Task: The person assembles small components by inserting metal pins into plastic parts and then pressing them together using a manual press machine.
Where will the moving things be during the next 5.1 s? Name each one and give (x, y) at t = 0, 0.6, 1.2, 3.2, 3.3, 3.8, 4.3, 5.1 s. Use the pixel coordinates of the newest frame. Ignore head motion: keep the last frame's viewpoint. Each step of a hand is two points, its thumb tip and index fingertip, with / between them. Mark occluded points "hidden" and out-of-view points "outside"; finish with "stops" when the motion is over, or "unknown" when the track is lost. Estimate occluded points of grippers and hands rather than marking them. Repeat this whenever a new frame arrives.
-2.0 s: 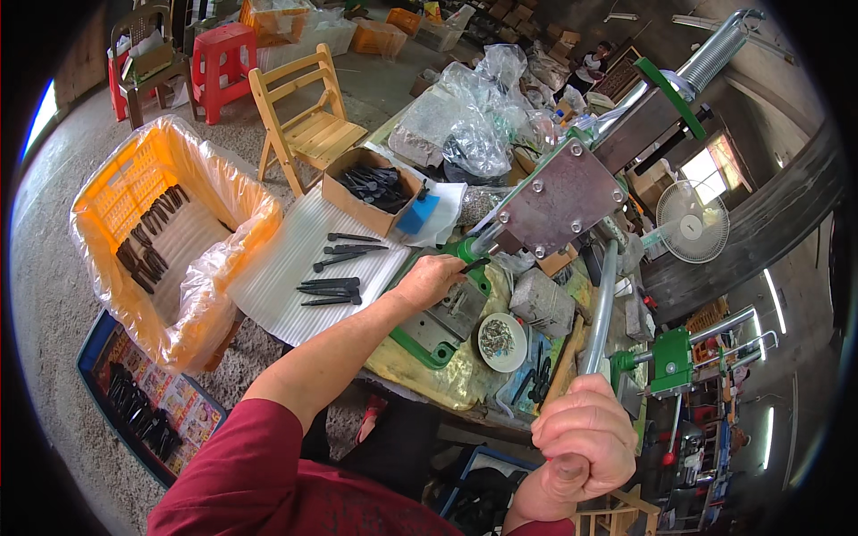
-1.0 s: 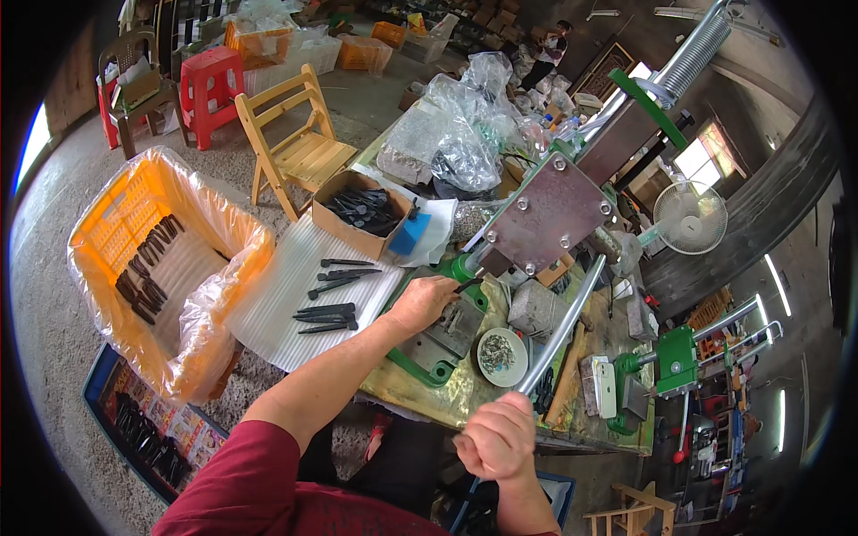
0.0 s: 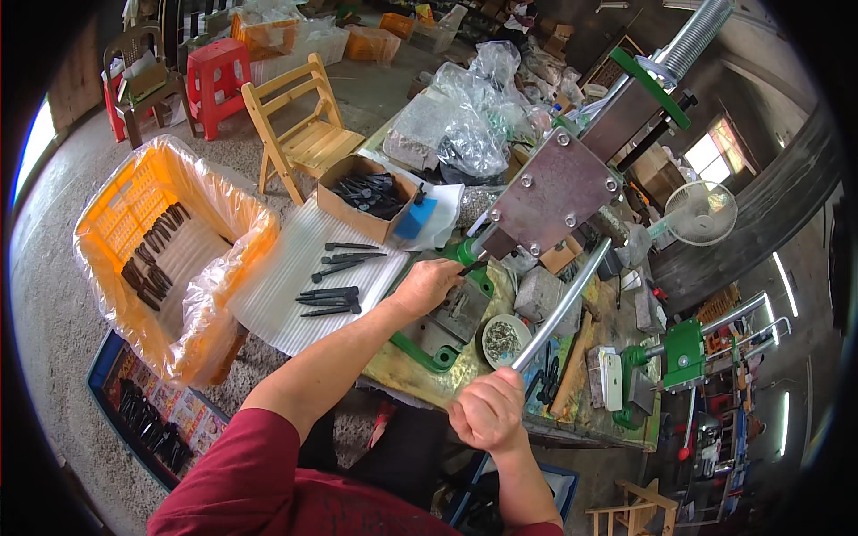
steel press lever with red ball knob: (550, 326) (573, 332) (589, 342) stops
black plastic stick with round end: (466, 269) (434, 250) (339, 258) hidden hidden hidden hidden hidden
black plastic stick with round end: hidden hidden hidden (339, 272) (354, 331) (387, 393) (390, 385) (386, 378)
left hand: (460, 277)/(460, 267) (441, 259)/(440, 260) (339, 272)/(341, 267) (318, 285)/(326, 279) (333, 326)/(339, 322) (362, 381)/(364, 375) (377, 371)/(378, 360) (399, 389)/(405, 388)
right hand: (453, 395)/(465, 398) (474, 447)/(494, 440) (555, 470)/(588, 441) (411, 409)/(417, 404) (422, 400)/(428, 389) (424, 398)/(415, 399) (420, 399)/(417, 399) (450, 392)/(450, 391)

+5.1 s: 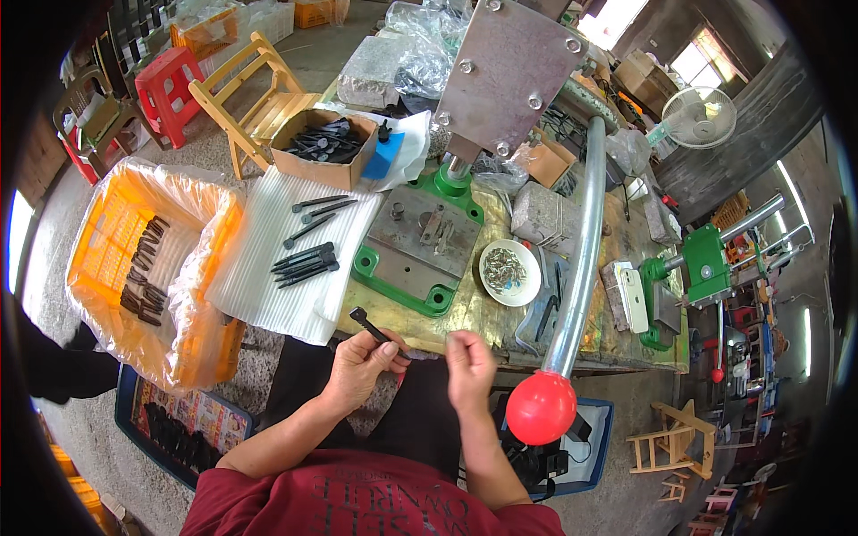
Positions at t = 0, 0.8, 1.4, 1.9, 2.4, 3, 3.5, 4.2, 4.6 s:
black plastic stick with round end: (379, 335) (379, 348) (383, 351) hidden hidden (378, 351) (376, 351) (388, 356) (389, 354)
left hand: (394, 345)/(402, 342) (390, 356)/(397, 357) (394, 360)/(400, 363) unknown
right hand: (455, 338)/(455, 336) (512, 286)/(516, 285) (513, 290)/(516, 288) (518, 284)/(520, 283) (516, 290)/(517, 288) (515, 282)/(518, 275) (519, 281)/(519, 270) (407, 354)/(414, 337) (403, 360)/(405, 347)

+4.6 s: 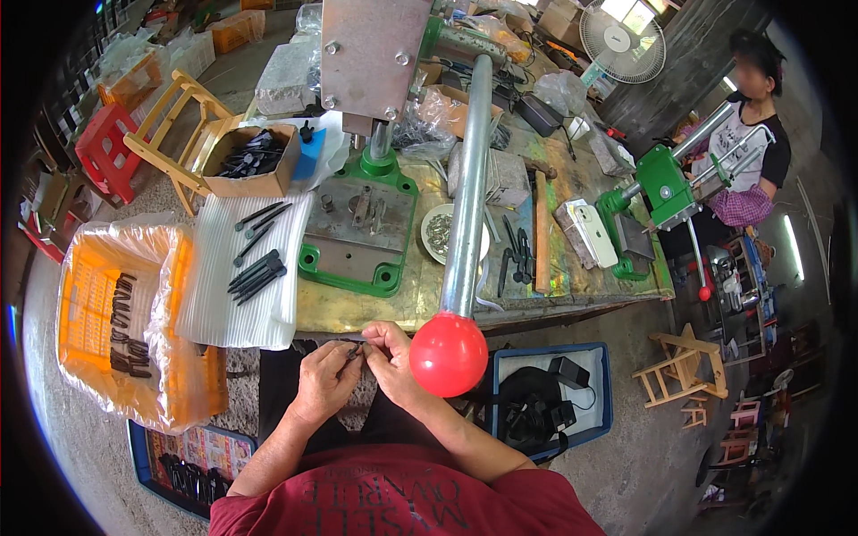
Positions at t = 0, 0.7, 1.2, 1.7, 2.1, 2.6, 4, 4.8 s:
black plastic stick with round end: (353, 343) (356, 351) (355, 350) (356, 348) (373, 336) (381, 316) (327, 297) (335, 305)
left hand: (358, 358)/(357, 350) (355, 363)/(353, 358) (356, 361)/(354, 356) (358, 358)/(353, 356) (374, 344)/(366, 342) (381, 330)/(373, 328) (337, 299)/(348, 290) (345, 313)/(353, 304)
right hand: (369, 346)/(367, 333) (367, 351)/(365, 338) (366, 349)/(364, 337) (361, 355)/(361, 334) (386, 334)/(388, 321) (395, 312)/(397, 303) (384, 313)/(382, 318) (382, 317)/(380, 323)

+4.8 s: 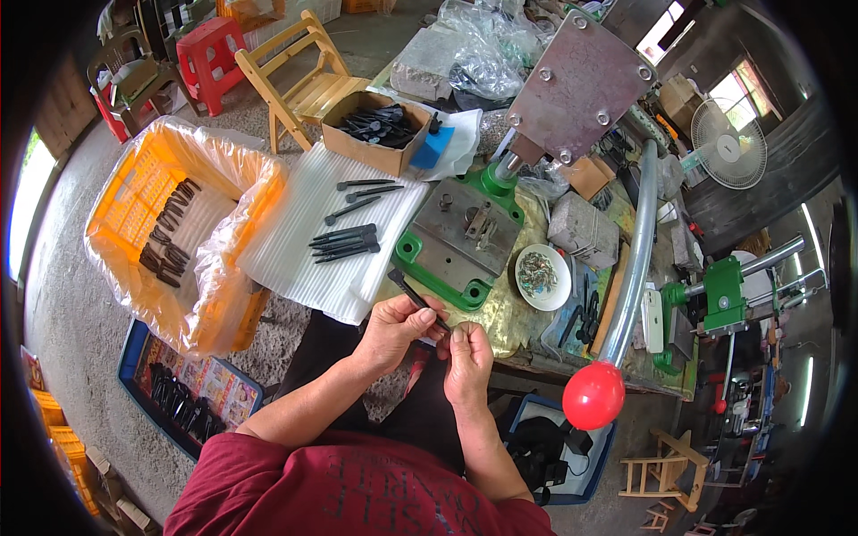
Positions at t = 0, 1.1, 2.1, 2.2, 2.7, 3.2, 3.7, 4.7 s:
steel press lever with red ball knob: (638, 265) (638, 265) (638, 265) (638, 265) (652, 235) (650, 238) (641, 243) (650, 230)
black plastic stick with round end: (418, 300) (446, 205) (487, 194) (488, 194) (488, 197) (492, 194) (491, 195) hidden
left hand: (428, 312)/(438, 306) (453, 215)/(457, 214) (483, 208)/(482, 200) stops
right hand: (458, 328)/(453, 332) (472, 318)/(465, 320) (521, 332)/(514, 330) (579, 345)/(571, 333) (586, 465)/(589, 394) (533, 476)/(564, 413) (539, 470)/(564, 410) (570, 484)/(587, 424)

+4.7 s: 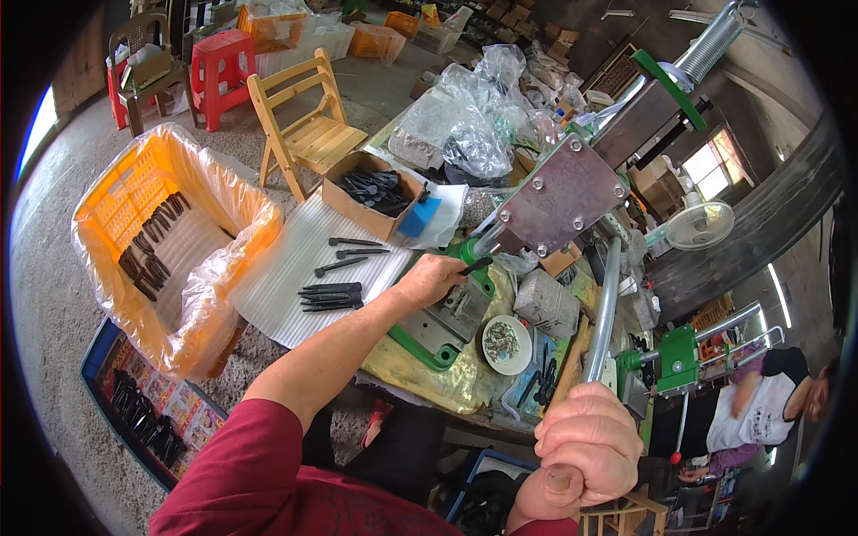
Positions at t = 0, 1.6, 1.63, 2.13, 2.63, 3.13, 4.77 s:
steel press lever with red ball knob: (602, 328) (595, 330) (594, 329) (596, 329) (592, 332) (596, 332) (574, 337)
black plastic stick with round end: hidden (463, 260) (456, 258) (422, 255) (393, 253) (344, 276) hidden
black plastic stick with round end: (341, 264) (341, 264) (341, 264) (341, 264) (341, 264) (341, 264) (404, 389)
right hand: (546, 490)/(551, 458) (508, 463)/(525, 449) (508, 464)/(525, 448) (532, 487)/(544, 448) (553, 471)/(570, 442) (559, 448)/(580, 424) (436, 394)/(433, 390)

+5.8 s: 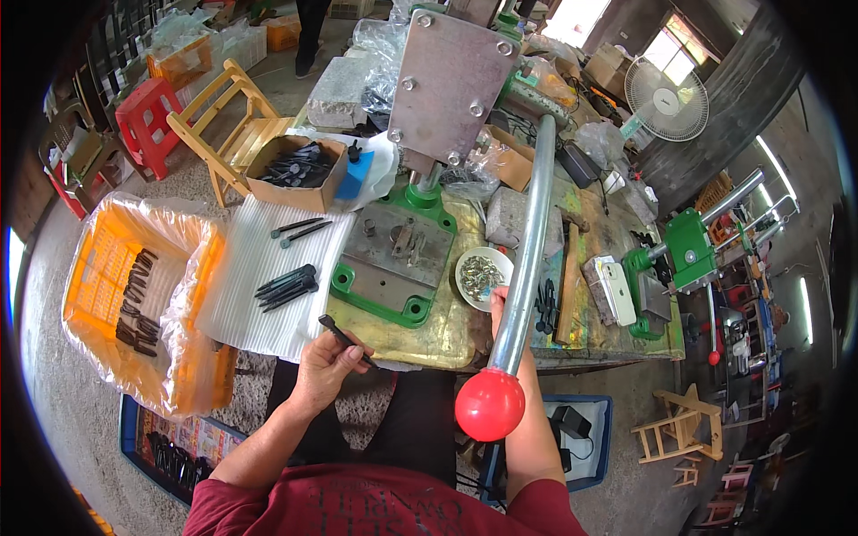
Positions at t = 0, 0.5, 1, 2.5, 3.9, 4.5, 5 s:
black plastic stick with round end: (346, 342) (342, 350) (342, 353) (352, 361) (373, 341) (344, 332) (346, 338)
left hand: (359, 346)/(363, 345) (353, 356)/(357, 354) (352, 359)/(355, 357) (361, 367)/(365, 363) (391, 355)/(394, 358) (355, 330)/(364, 326) (364, 341)/(372, 337)
right hand: (494, 296)/(497, 292) (484, 290)/(489, 288) (496, 281)/(496, 280) (506, 294)/(500, 297) (401, 349)/(405, 354) (402, 348)/(398, 353) (400, 350)/(396, 355)

